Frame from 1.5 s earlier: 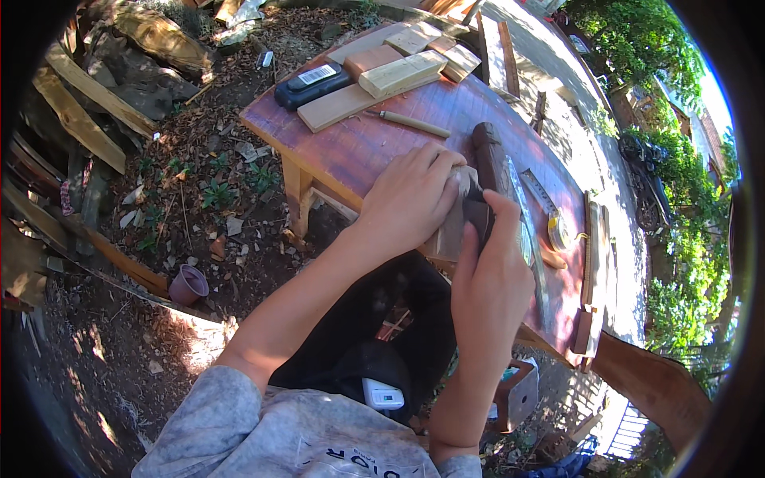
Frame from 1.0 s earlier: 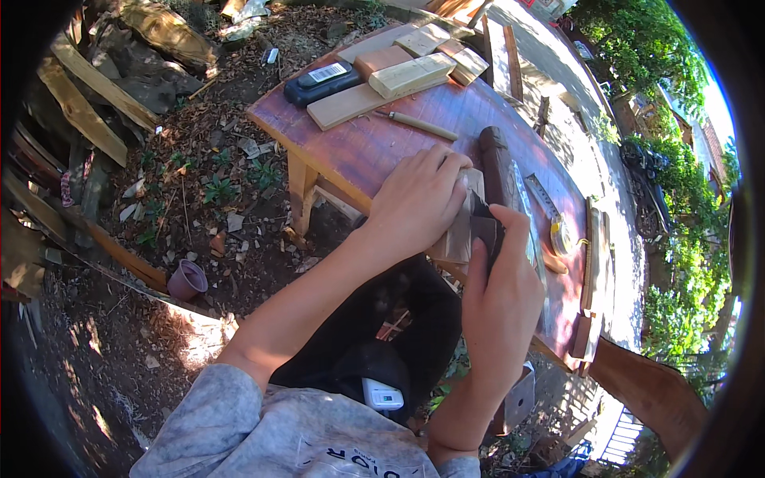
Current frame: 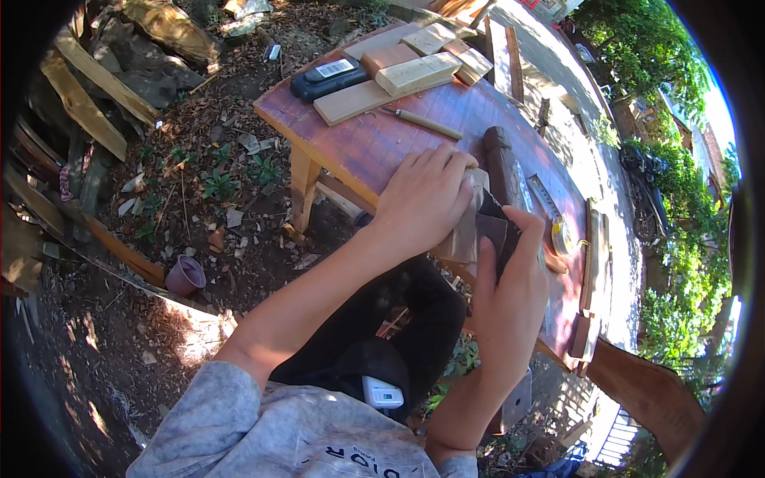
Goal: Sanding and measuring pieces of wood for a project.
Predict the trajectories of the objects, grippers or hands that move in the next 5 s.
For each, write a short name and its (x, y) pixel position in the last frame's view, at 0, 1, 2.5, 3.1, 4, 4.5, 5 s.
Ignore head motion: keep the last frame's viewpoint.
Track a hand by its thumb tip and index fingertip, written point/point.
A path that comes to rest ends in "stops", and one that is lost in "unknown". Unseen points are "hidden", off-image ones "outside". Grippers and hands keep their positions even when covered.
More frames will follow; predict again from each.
folded black sandpaper: (495, 226) (491, 208) (495, 216) (500, 224) (501, 244) (496, 209) (498, 240)
left hand: (469, 184)/(471, 162) (471, 181)/(471, 160) (470, 182)/(471, 159) (477, 183)/(476, 161) (476, 188)/(478, 166) (475, 183)/(476, 165) (474, 193)/(479, 177)
right hand: (495, 235)/(511, 207) (491, 230)/(510, 206) (495, 222)/(518, 206) (495, 219)/(511, 197) (498, 233)/(516, 213) (497, 216)/(514, 195) (492, 232)/(512, 209)

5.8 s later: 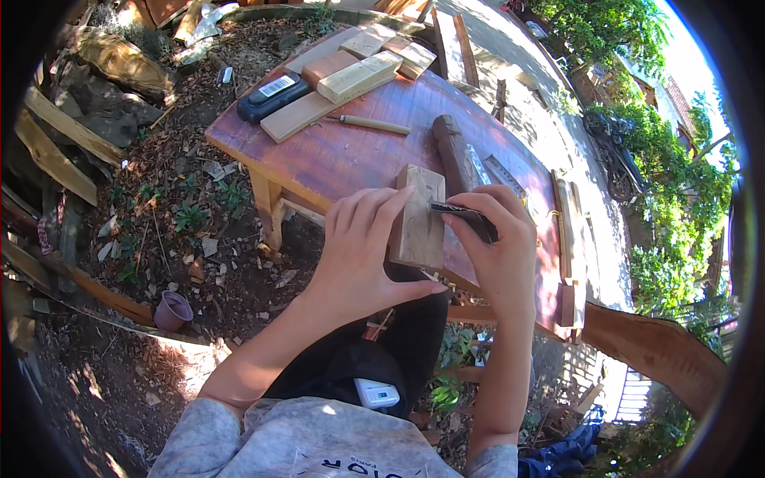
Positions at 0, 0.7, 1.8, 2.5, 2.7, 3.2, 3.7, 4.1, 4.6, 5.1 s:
folded black sandpaper: (470, 219) (488, 220) (438, 189) (444, 188) (447, 205) (447, 194) (443, 185) (441, 174) (444, 187) (449, 191)
left hand: (434, 276)/(414, 185) (409, 240)/(409, 158) (411, 190)/(408, 148) (421, 159)/(409, 151) (418, 158)/(409, 154) (422, 159)/(416, 155) stops
right hand: (454, 219)/(463, 200) (472, 221)/(480, 203) (439, 187)/(450, 164) (444, 186)/(455, 164) (447, 201)/(456, 178) (449, 199)/(454, 177) (445, 184)/(448, 162) (445, 174)/(450, 153) (447, 186)/(452, 164) (451, 186)/(457, 164)

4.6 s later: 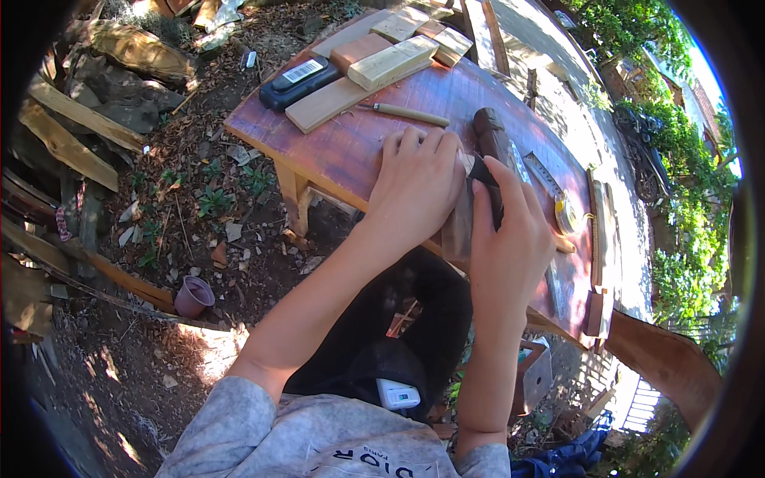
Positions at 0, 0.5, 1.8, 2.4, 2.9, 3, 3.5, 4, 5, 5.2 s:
small brown wooden block: (460, 207) (460, 206) (462, 219) stops
folded black sandpaper: (485, 188) (491, 193) (490, 189) (488, 196) (490, 221) (494, 239) (490, 236) (493, 233) (492, 212) (493, 220)
right hand: (489, 186)/(495, 162) (493, 188)/(500, 164) (493, 181)/(501, 162) (490, 192)/(503, 170) (493, 213)/(503, 190) (498, 229)/(508, 203) (494, 229)/(505, 205) (496, 224)/(507, 200) (496, 210)/(505, 186) (496, 218)/(506, 195)

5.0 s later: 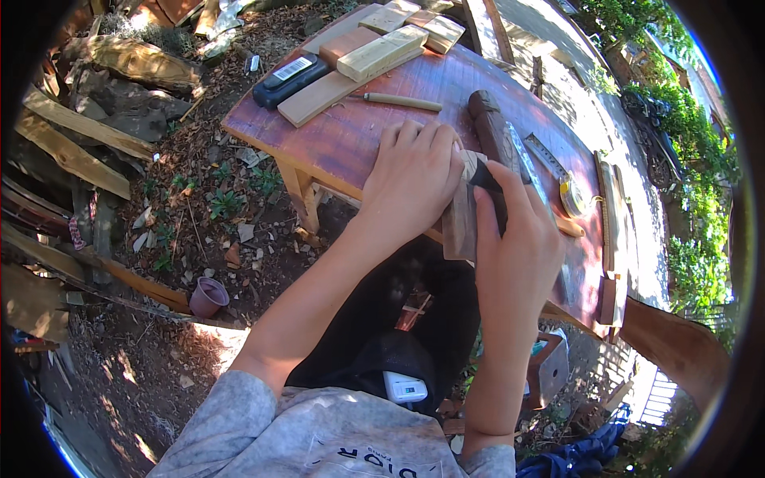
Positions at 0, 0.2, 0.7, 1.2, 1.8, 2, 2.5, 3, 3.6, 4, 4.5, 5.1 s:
folded black sandpaper: (488, 194) (490, 201) (492, 204) (495, 208) (494, 182) (491, 178) (491, 190) (488, 178) (490, 195) (487, 191) (484, 192) (483, 183)
right hand: (491, 191)/(499, 166) (492, 200)/(501, 175) (495, 198)/(504, 177) (493, 202)/(502, 181) (489, 178)/(501, 159) (491, 174)/(503, 156) (491, 186)/(505, 166) (490, 175)/(503, 157) (492, 184)/(505, 167) (487, 180)/(502, 165) stops

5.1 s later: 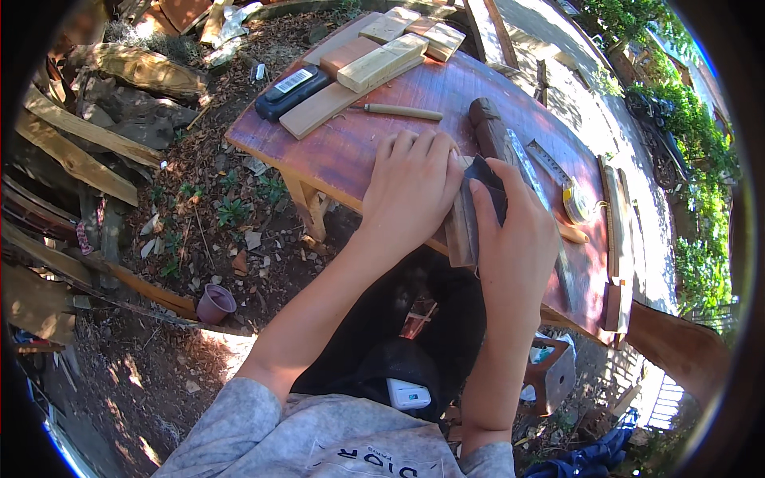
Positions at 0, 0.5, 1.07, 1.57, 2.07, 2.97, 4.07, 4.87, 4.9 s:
folded black sandpaper: (484, 192) (492, 211) (491, 209) (490, 203) (489, 204) (486, 208) (495, 217) stops
right hand: (485, 187)/(500, 170) (490, 200)/(504, 185) (489, 200)/(504, 183) (488, 197)/(503, 179) (487, 195)/(503, 178) (485, 198)/(500, 182) (492, 204)/(509, 186) (495, 213)/(510, 190) (495, 214)/(509, 192)

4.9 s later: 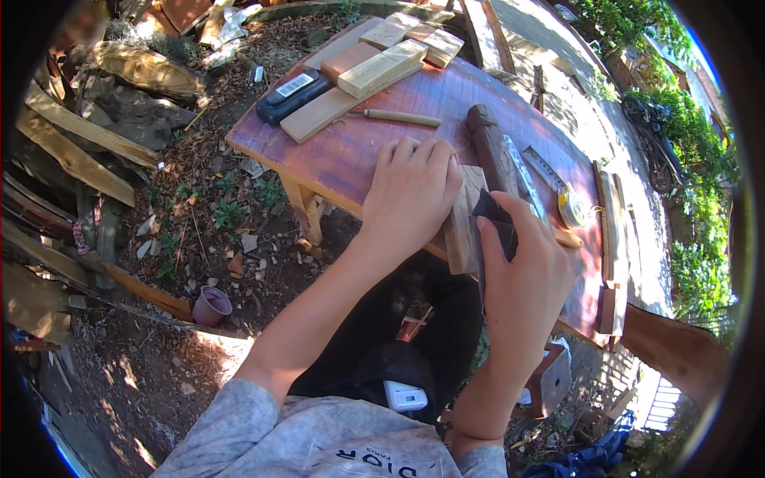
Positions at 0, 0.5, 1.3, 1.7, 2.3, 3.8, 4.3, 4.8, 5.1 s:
folded black sandpaper: (494, 226) (491, 205) (489, 194) (491, 194) (485, 188) (491, 205) (491, 202) (493, 213) (491, 220)
right hand: (492, 219)/(506, 197) (493, 209)/(503, 186) (491, 194)/(505, 173) (492, 192)/(505, 171) (488, 183)/(500, 165) (492, 204)/(506, 185) (493, 201)/(504, 182) (492, 212)/(506, 192) (491, 216)/(503, 197)

